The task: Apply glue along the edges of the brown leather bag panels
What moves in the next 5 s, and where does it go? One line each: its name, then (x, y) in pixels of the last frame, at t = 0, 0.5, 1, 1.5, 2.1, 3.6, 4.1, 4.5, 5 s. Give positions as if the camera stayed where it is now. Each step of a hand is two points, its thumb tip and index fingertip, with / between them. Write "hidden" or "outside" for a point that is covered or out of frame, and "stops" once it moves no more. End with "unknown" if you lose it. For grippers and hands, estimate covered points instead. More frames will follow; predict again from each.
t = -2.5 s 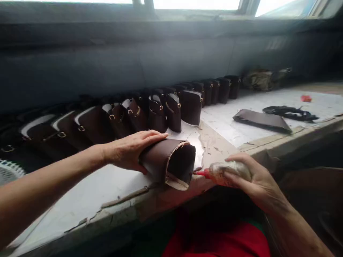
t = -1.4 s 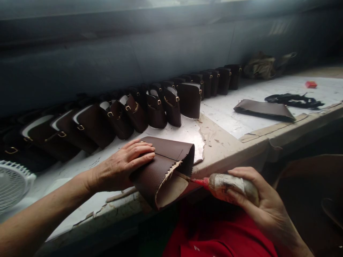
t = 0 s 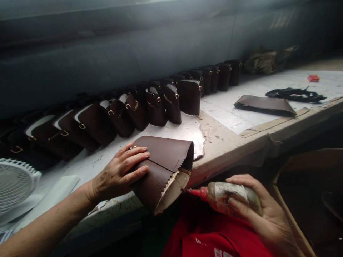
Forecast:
glue bottle with red nozzle: (230, 198) (232, 198) (235, 185) (233, 190) (232, 196) (232, 214) (234, 204) (234, 207) (232, 213)
left hand: (136, 171)/(150, 170) (135, 175)/(145, 178) (141, 174)/(147, 170) (144, 172)/(152, 168) (142, 179)/(149, 181) (141, 182)/(148, 184) stops
right hand: (231, 194)/(232, 183) (234, 196)/(235, 184) (234, 186)/(239, 175) (231, 186)/(237, 175) (234, 196)/(236, 185) (230, 212)/(233, 197) (233, 204)/(239, 191) (235, 206)/(237, 193) (233, 211)/(235, 196)

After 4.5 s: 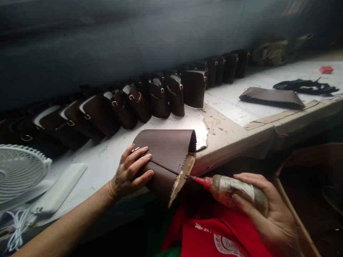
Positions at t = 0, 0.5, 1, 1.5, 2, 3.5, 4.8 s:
glue bottle with red nozzle: (236, 194) (235, 199) (235, 197) (235, 199) (236, 209) (235, 202) (236, 209)
left hand: (146, 171)/(154, 173) (147, 172)/(154, 173) (146, 171)/(153, 174) (146, 173)/(152, 175) (144, 173)/(151, 175) (140, 174)/(144, 178) (140, 172)/(146, 177)
right hand: (237, 193)/(240, 181) (235, 197)/(238, 184) (236, 193)/(238, 180) (236, 201)/(240, 188) (235, 206)/(237, 192) (234, 200)/(237, 187) (238, 210)/(239, 196)

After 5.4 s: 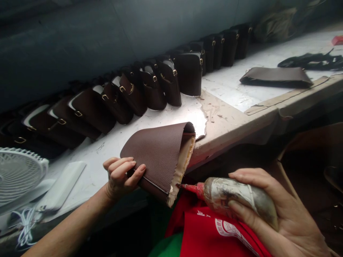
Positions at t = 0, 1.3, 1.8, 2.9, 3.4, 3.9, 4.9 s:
brown leather bag panel with buckle: (160, 158) (166, 162) (164, 160) (149, 161) (149, 144) (150, 150) (154, 156)
glue bottle with red nozzle: (236, 200) (227, 192) (224, 190) (264, 174) (266, 168) (252, 156) (216, 144)
left hand: (139, 166)/(143, 169) (151, 177)/(148, 142) (156, 142)/(152, 122) (122, 167)/(118, 137) (125, 159)/(119, 142) (121, 162)/(118, 156) (120, 184)/(135, 161)
right hand: (236, 200)/(236, 183) (227, 188)/(228, 176) (224, 186)/(226, 176) (263, 170)/(270, 158) (274, 158)/(278, 153) (261, 149)/(259, 146) (223, 137)/(215, 131)

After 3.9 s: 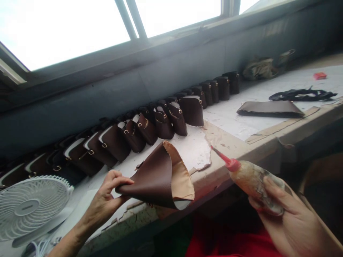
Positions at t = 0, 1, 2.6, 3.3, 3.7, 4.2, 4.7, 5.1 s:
brown leather bag panel with buckle: (160, 178) (164, 185) (167, 183) (164, 177) (165, 175) (164, 175) (165, 174) (161, 172)
glue bottle with red nozzle: (256, 186) (220, 173) hidden (242, 182) (242, 181) (241, 180) (243, 180) (250, 180)
left hand: (134, 190)/(132, 184) (132, 214)/(146, 189) (153, 221)/(151, 180) (155, 211)/(148, 180) (153, 209)/(146, 174) (154, 205)/(148, 175) (150, 186)/(150, 186) (133, 176)/(140, 175)
right hand: (260, 179)/(262, 176) (225, 167)/(218, 161) unknown

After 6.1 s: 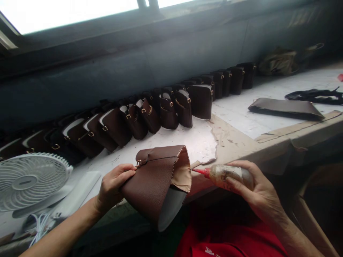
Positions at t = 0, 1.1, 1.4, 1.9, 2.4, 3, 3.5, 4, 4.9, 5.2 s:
brown leather bag panel with buckle: (158, 183) (156, 187) (156, 190) (155, 191) (156, 193) (157, 193) (157, 193) (158, 192) stops
glue bottle with red nozzle: (229, 177) (229, 185) (230, 185) (227, 176) (233, 198) (234, 202) (232, 210) (234, 207) (237, 214) (236, 221)
left hand: (130, 175)/(136, 175) (128, 177)/(133, 177) (128, 177)/(133, 178) (129, 178)/(134, 178) (128, 180)/(133, 181) (129, 182)/(133, 183) stops
right hand: (228, 177)/(231, 167) (228, 185)/(227, 171) (227, 182)/(227, 169) (228, 180)/(228, 167) (231, 195)/(230, 182) (231, 197)/(229, 185) (231, 207)/(230, 194) (233, 212)/(234, 197) (236, 215)/(238, 201) (235, 220)/(236, 205)

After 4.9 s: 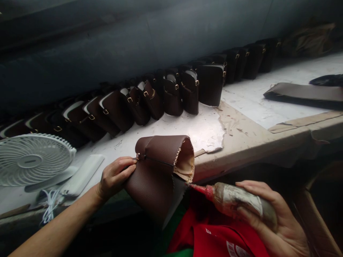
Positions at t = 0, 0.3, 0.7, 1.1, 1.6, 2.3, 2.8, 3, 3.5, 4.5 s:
brown leather bag panel with buckle: (160, 177) (161, 176) (161, 172) (162, 169) (164, 166) (168, 164) (171, 165) (172, 165) (168, 164) (162, 171)
glue bottle with red nozzle: (241, 203) (240, 210) (239, 205) (240, 209) (247, 234) (233, 210) (232, 207) (232, 207) (234, 206) (241, 200)
left hand: (133, 169)/(137, 170) (132, 168)/(137, 168) (132, 168)/(138, 168) (134, 167)/(139, 166) (136, 168)/(141, 165) (149, 186)/(148, 164) (148, 155)/(150, 148) (149, 153)/(149, 149) (144, 154)/(144, 152) (128, 173)/(125, 171)
right hand: (240, 204)/(243, 192) (239, 209)/(241, 195) (241, 207)/(244, 195) (240, 211)/(243, 199) (246, 231)/(245, 210) (232, 209)/(234, 196) (233, 207)/(235, 194) (232, 206)/(234, 192) (233, 204)/(237, 191) (241, 198)/(244, 187)

